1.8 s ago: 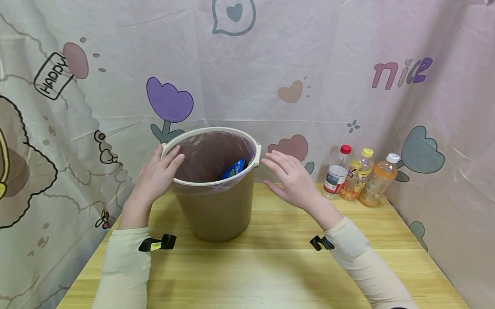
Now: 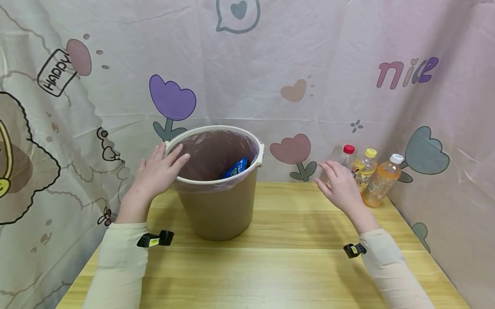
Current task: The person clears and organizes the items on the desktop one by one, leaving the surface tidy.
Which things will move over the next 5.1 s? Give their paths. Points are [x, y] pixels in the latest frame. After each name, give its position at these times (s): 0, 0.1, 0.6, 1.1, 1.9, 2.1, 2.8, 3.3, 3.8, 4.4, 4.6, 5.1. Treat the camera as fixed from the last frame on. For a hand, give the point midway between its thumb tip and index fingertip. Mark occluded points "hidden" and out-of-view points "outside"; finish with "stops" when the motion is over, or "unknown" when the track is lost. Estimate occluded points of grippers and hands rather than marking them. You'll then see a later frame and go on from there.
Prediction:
clear water bottle with red cap: [340, 173] [340, 173] [340, 173] [340, 173] [340, 173] [340, 173] [338, 174] [337, 174] [336, 176] [332, 180] [329, 180] [321, 182]
right hand: [315, 173] [317, 173] [332, 172] [339, 170] [345, 159] [345, 158] [344, 158] [341, 159] [338, 161] [331, 169] [326, 173] [318, 178]

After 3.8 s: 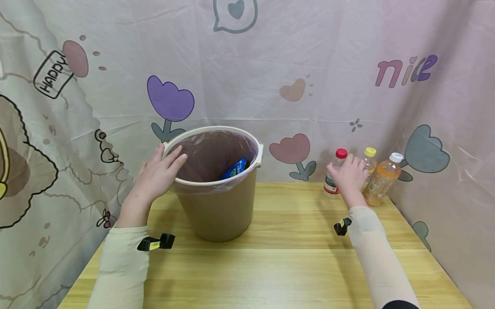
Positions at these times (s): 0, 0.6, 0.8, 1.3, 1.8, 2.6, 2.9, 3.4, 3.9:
clear water bottle with red cap: [336, 176] [332, 180] [329, 180] [321, 181] [313, 179] [304, 165] [301, 156] [286, 146] [268, 143]
right hand: [337, 161] [331, 168] [326, 172] [317, 177] [307, 176] [298, 166] [294, 163] [282, 158] [271, 157]

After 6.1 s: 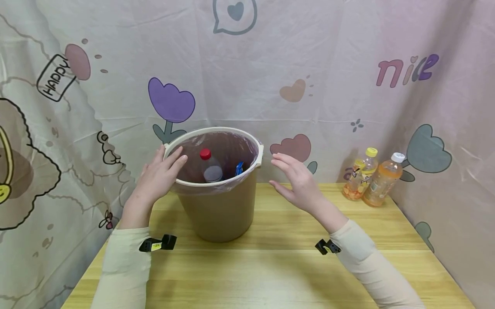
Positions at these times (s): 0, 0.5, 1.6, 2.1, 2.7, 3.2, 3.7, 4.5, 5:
juice bottle with yellow cap: [360, 175] [360, 175] [360, 175] [360, 175] [360, 175] [360, 175] [358, 174] [352, 178] [345, 182]
right hand: [266, 171] [289, 173] [344, 172] [360, 169] [364, 165] [366, 163] [362, 163] [353, 168] [345, 176]

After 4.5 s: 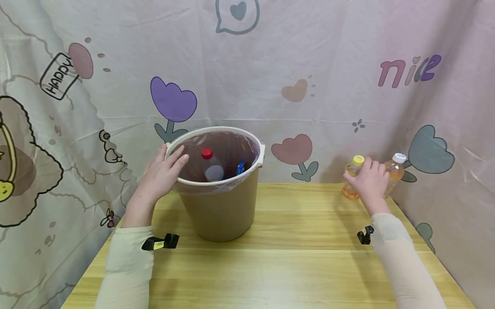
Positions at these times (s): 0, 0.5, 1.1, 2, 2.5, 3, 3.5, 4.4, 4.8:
juice bottle with yellow cap: [353, 178] [347, 181] [338, 181] [327, 178] [321, 175] [315, 171] [307, 167] [290, 150] [285, 145]
right hand: [354, 168] [347, 176] [337, 179] [324, 175] [318, 173] [313, 170] [306, 166] [296, 155] [295, 153]

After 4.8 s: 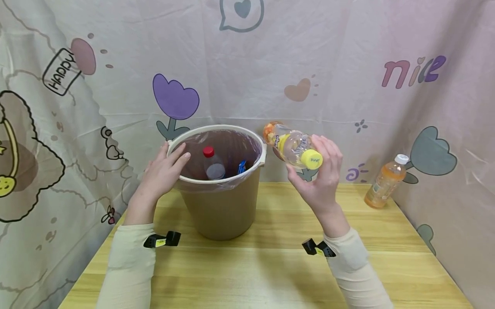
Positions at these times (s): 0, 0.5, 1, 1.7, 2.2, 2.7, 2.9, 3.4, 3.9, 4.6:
juice bottle with yellow cap: [289, 144] [275, 146] [260, 151] [237, 159] [232, 161] [220, 173] stops
right hand: [298, 153] [285, 153] [274, 153] [255, 153] [246, 154] [243, 160] [245, 161] [256, 164] [270, 169] [297, 181]

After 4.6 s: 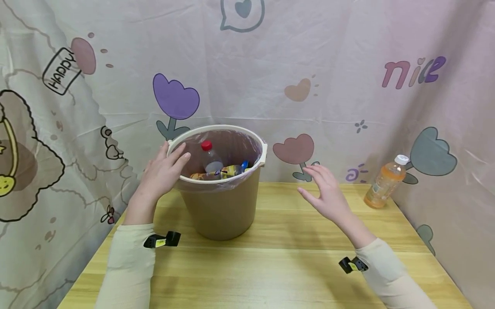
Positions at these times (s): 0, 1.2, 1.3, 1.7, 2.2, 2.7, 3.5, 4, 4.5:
right hand: [297, 181] [360, 186] [366, 186] [385, 181] [396, 177] [397, 172] [394, 170] [388, 174] [385, 180]

